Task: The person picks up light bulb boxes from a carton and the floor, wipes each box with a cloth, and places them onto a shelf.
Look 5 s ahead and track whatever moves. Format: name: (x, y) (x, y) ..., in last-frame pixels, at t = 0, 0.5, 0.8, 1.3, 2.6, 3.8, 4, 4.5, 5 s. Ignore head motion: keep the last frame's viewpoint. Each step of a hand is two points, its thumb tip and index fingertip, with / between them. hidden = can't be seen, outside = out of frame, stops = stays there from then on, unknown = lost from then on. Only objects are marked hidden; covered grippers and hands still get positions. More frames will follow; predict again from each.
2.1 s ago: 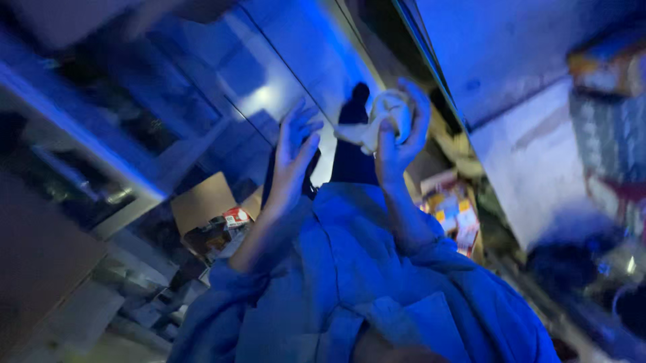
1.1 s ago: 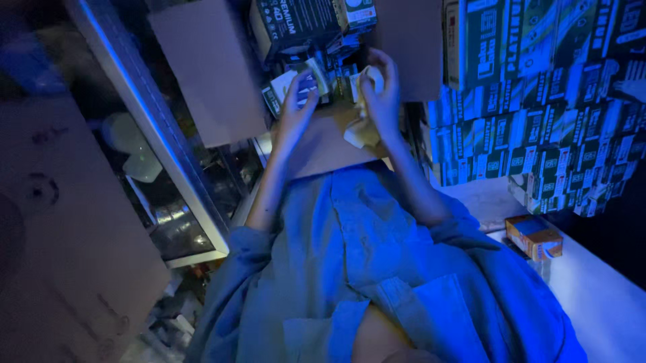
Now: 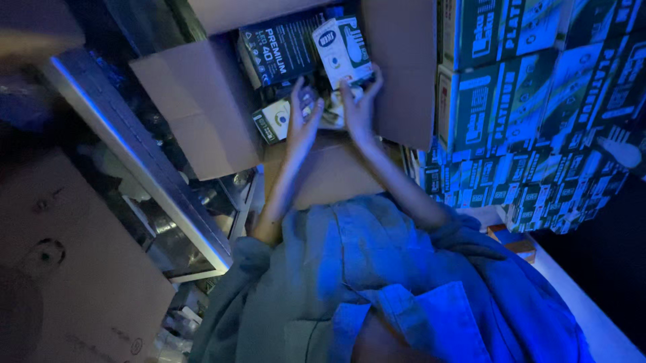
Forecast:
pale yellow cloth: (341, 107) (403, 289) outside outside outside outside outside outside outside
small green and white bulb box: (342, 51) (344, 207) (348, 253) (391, 285) (394, 272) (390, 257) (342, 250) (363, 246) (360, 259)
left hand: (322, 103)/(303, 79) (315, 284)/(321, 230) (343, 342)/(352, 312) outside/(409, 355) outside/(408, 358) (385, 356)/(388, 321) outside/(354, 330) (386, 336)/(379, 316) outside/(388, 345)
right hand: (343, 84)/(374, 66) (381, 299)/(384, 251) outside/(448, 341) outside outside outside outside outside outside

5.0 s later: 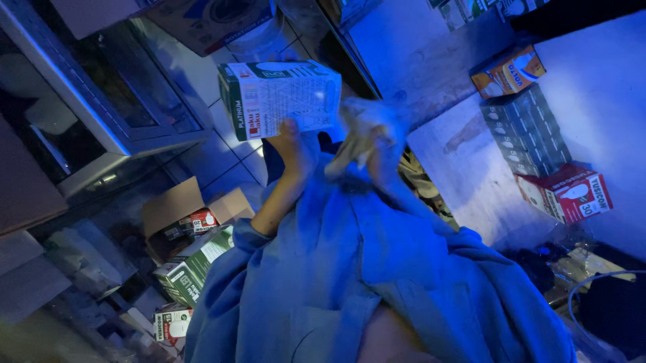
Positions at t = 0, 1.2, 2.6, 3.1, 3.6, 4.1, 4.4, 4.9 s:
pale yellow cloth: (365, 133) (369, 110) (388, 155) (472, 126) (479, 94) (486, 62) stops
small green and white bulb box: (281, 99) (318, 89) (363, 132) (494, 92) hidden hidden hidden hidden
left hand: (292, 121)/(283, 98) (291, 115)/(283, 94) (356, 130)/(359, 104) (477, 98)/(481, 66) (501, 85)/(499, 53) (498, 71)/(491, 39) (503, 66)/(494, 38) (505, 64)/(502, 37)
right hand: (376, 133)/(382, 115) (364, 117)/(370, 93) (368, 158)/(383, 127) (458, 116)/(475, 113) unknown

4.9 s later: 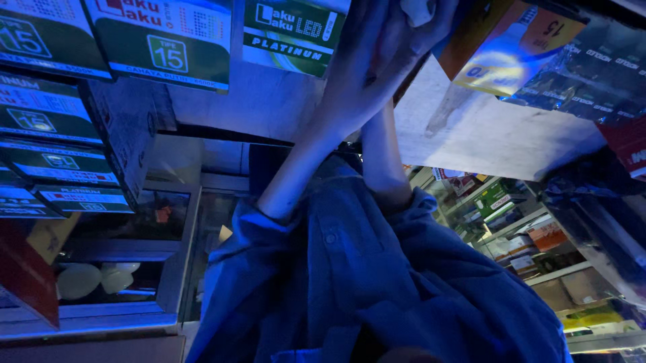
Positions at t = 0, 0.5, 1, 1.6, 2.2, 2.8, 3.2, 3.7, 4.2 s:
pale yellow cloth: (418, 11) (417, 21) (396, 165) (270, 314) outside outside outside outside outside
left hand: (410, 49)/outside (402, 59)/(380, 7) (329, 211)/(312, 157) outside/(172, 307) outside outside outside outside outside
right hand: (367, 2)/outside (366, 1)/outside (377, 163)/(439, 138) (258, 322)/(288, 286) outside outside outside outside outside

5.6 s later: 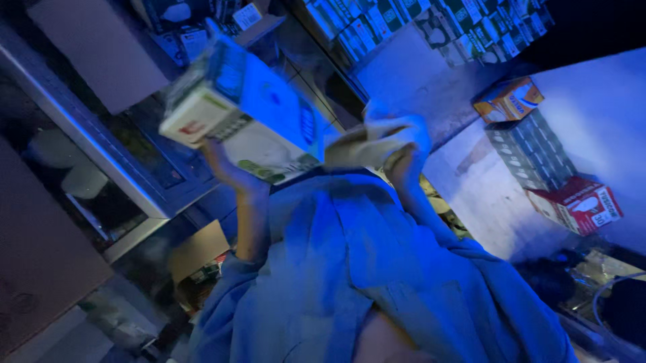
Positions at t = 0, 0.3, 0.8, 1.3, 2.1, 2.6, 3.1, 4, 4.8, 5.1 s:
pale yellow cloth: (376, 143) (380, 138) (453, 127) (423, 163) (393, 130) (366, 139) (402, 145) (407, 164) (400, 143) (391, 183)
large green and white bulb box: (247, 111) (334, 129) (348, 135) (302, 114) (335, 132) (300, 119) (357, 127) (311, 108) (353, 154) (268, 110)
left hand: (213, 145)/(229, 116) (283, 141)/(294, 116) (332, 158)/(326, 121) (300, 146)/(269, 115) (314, 148)/(315, 120) (297, 150)/(267, 125) (318, 164)/(292, 116) (327, 157)/(269, 115) (355, 175)/(330, 128) (294, 157)/(227, 124)
right hand: (388, 134)/(389, 113) (372, 132)/(370, 112) (444, 146)/(455, 104) (415, 166)/(413, 144) (387, 132)/(385, 124) (372, 165)/(366, 136) (392, 150)/(397, 122) (410, 155)/(410, 137) (391, 154)/(383, 120) (390, 185)/(384, 158)

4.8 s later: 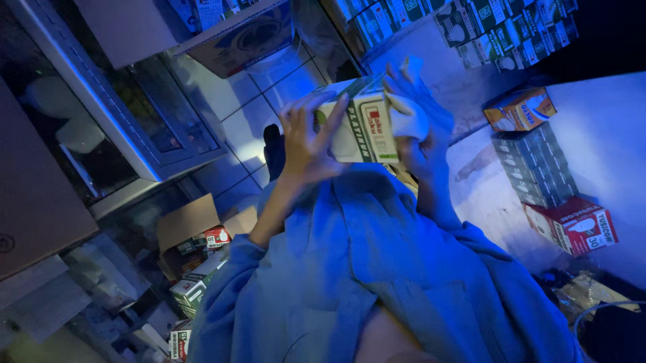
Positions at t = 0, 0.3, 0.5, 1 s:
pale yellow cloth: (407, 111) (392, 161) (424, 122) (366, 165)
large green and white bulb box: (355, 121) (269, 61) (312, 90) (272, 75)
left hand: (355, 149)/(334, 92) (293, 117)/(225, 75) (297, 124)/(294, 95) (251, 104)/(273, 74)
right hand: (395, 122)/(391, 85) (390, 163)/(387, 133) (408, 144)/(411, 114) (358, 174)/(351, 136)

